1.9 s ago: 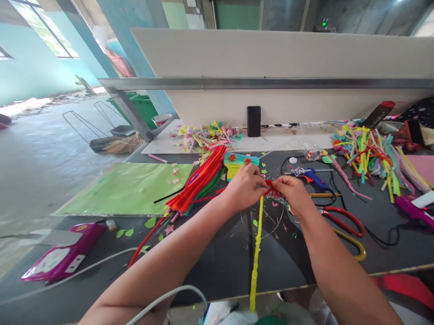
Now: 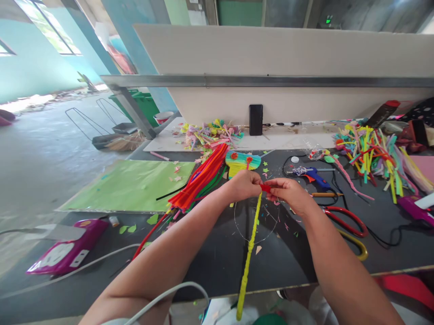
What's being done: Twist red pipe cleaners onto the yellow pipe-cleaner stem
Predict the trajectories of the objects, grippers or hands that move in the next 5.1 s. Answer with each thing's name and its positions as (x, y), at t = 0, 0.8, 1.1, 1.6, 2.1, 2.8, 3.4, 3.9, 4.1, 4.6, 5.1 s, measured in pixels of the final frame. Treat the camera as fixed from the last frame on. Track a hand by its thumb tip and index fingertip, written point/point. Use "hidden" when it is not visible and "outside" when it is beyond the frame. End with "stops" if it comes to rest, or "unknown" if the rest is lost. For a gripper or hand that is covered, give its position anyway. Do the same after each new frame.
yellow pipe-cleaner stem with wire hoop: (252, 241) (261, 239) (260, 241) (260, 239) (260, 240) (250, 237) (249, 237) (250, 234) (253, 230) (256, 223) (265, 235)
red pipe cleaners: (267, 188) (269, 187) (267, 188) (269, 186) (270, 187) (269, 186) (270, 187) (272, 184) (267, 181) (271, 178) (270, 183)
left hand: (259, 190)/(256, 191) (265, 189)/(261, 191) (261, 194)/(259, 194) (266, 188)/(267, 188) (266, 188)/(267, 188) (262, 188)/(263, 190) (263, 187)/(264, 188) (265, 186)/(267, 185) (257, 180)/(260, 178) (265, 187)/(261, 187) (259, 185)/(260, 187)
right hand: (267, 190)/(265, 185) (271, 188)/(272, 188) (269, 189)/(270, 190) (270, 188)/(273, 188) (270, 186)/(273, 188) (269, 189)/(269, 190) (269, 190)/(270, 191) (270, 188)/(271, 189) (273, 186)/(275, 189) (280, 181)/(282, 186) (280, 186)/(282, 189)

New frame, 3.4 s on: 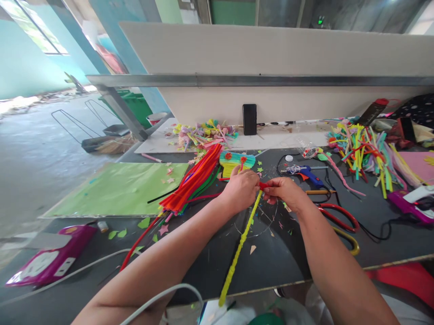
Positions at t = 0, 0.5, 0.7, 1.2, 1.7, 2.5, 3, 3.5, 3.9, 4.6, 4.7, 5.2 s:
yellow pipe-cleaner stem with wire hoop: (243, 237) (244, 234) (247, 230) (250, 223) (259, 235) (257, 233) (265, 248) (266, 250) (266, 250) (265, 244) stops
red pipe cleaners: (264, 186) (265, 183) (260, 180) (265, 177) (264, 182) (265, 179) (262, 190) stops
left hand: (256, 187)/(257, 188) (258, 185)/(260, 185) (250, 179)/(253, 177) (259, 187)/(254, 186) (252, 184)/(254, 186) (248, 167)/(244, 173) (260, 182)/(255, 196) (255, 193)/(256, 195) (256, 194)/(259, 194) (256, 193)/(256, 195) (255, 194)/(255, 196) (256, 191)/(257, 191)
right hand: (262, 189)/(263, 190) (263, 187)/(265, 189) (267, 185)/(269, 188) (273, 180)/(276, 184) (273, 185)/(275, 188) (273, 183)/(274, 185) (269, 194)/(269, 196) (268, 196)/(268, 196) (267, 196)/(269, 198) (268, 191)/(265, 189) stops

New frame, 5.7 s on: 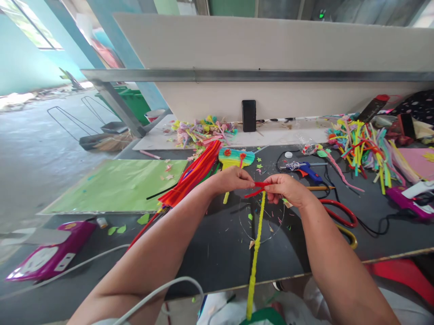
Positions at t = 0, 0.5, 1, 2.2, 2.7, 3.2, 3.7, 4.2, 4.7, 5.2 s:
yellow pipe-cleaner stem with wire hoop: (258, 241) (257, 242) (256, 241) (251, 240) (253, 236) (260, 240) (259, 239) (251, 232) stops
red pipe cleaners: (260, 186) (262, 186) (259, 185) (260, 185) (257, 180) (257, 185) (254, 179) (253, 174) (254, 173) (257, 175)
left hand: (254, 186)/(254, 187) (254, 186)/(255, 188) (256, 189)/(257, 189) (257, 184)/(252, 188) (249, 183)/(252, 182) (250, 184)/(250, 187) (254, 182)/(253, 181) (260, 180)/(259, 178) stops

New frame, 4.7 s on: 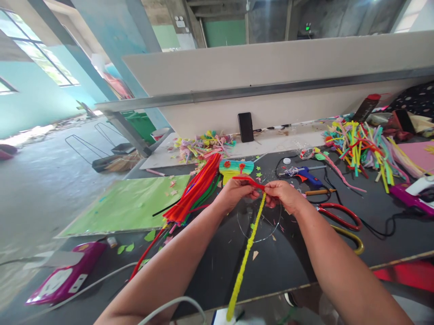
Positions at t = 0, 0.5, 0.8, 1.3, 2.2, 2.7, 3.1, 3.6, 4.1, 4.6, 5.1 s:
yellow pipe-cleaner stem with wire hoop: (251, 241) (252, 241) (255, 243) (254, 243) (247, 242) (241, 254) (253, 250) (252, 248) (259, 247) (259, 250) (256, 255)
red pipe cleaners: (252, 182) (255, 184) (257, 187) (257, 188) (255, 189) (259, 197) (257, 193) (258, 192) (258, 192) (264, 195) (266, 202)
left hand: (257, 188)/(256, 186) (258, 186)/(256, 184) (257, 187)/(256, 187) (259, 191)/(258, 189) (251, 190)/(253, 191) (251, 199)/(255, 200) (255, 194)/(253, 195) (258, 189)/(253, 190) (256, 190)/(250, 191) (256, 194)/(251, 194) (258, 201)/(255, 200)
right hand: (262, 190)/(266, 194) (263, 189)/(268, 193) (263, 190)/(267, 194) (261, 190)/(264, 195) (260, 191)/(261, 195) (261, 198)/(264, 200) (258, 192)/(261, 195) (259, 190)/(265, 194) (259, 191)/(264, 193) (263, 182)/(259, 188) (260, 198)/(259, 203)

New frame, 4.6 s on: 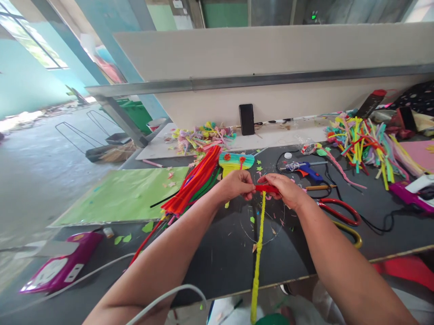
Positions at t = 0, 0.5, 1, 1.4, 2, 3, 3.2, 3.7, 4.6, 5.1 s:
yellow pipe-cleaner stem with wire hoop: (260, 243) (256, 248) (255, 248) (257, 246) (252, 246) (251, 237) (255, 230) (270, 217) (268, 215) (271, 212)
red pipe cleaners: (266, 189) (267, 196) (272, 197) (270, 195) (269, 194) (264, 185) (262, 180) (258, 169) (258, 166) (263, 164)
left hand: (257, 188)/(253, 188) (259, 195)/(256, 194) (261, 195)/(257, 194) (260, 199)/(255, 197) (259, 196)/(255, 193) (255, 187)/(251, 186) (255, 182)/(251, 181) (252, 173)/(246, 175) (243, 164)/(245, 167) (252, 175)/(253, 177)
right hand: (265, 176)/(260, 182) (261, 192)/(260, 197) (267, 193)/(269, 201) (267, 192)/(266, 195) (266, 191)/(266, 196) (268, 178)/(263, 182) (267, 179)/(265, 178) (276, 168)/(269, 170) (280, 166)/(281, 173) (284, 165)/(283, 168)

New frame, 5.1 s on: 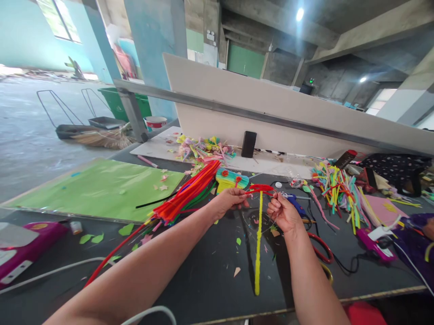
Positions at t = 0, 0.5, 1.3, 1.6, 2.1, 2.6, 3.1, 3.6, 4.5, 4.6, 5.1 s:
yellow pipe-cleaner stem with wire hoop: (259, 236) (259, 236) (259, 233) (257, 232) (258, 206) (253, 209) (256, 214) (258, 215) (254, 217) (256, 220) (260, 230)
red pipe cleaners: (260, 189) (260, 188) (259, 187) (258, 185) (244, 170) (233, 176) (235, 180) (238, 181) (234, 179) (236, 180) (244, 186)
left hand: (249, 196)/(248, 198) (249, 195)/(246, 197) (247, 194)/(246, 196) (245, 192)/(246, 194) (234, 180)/(235, 182) (236, 178)/(236, 180) (242, 187)/(239, 187) (244, 189)/(239, 190) (241, 185)/(240, 183) (243, 187)/(242, 186) (241, 177)/(247, 184)
right hand: (277, 194)/(276, 196) (276, 194)/(275, 198) (277, 193)/(274, 196) (275, 194)/(271, 194) (256, 206)/(252, 206) (251, 210)/(248, 212) (253, 203)/(252, 216) (252, 204)/(254, 216) (253, 208)/(247, 209) (258, 202)/(252, 201) (256, 204)/(253, 199)

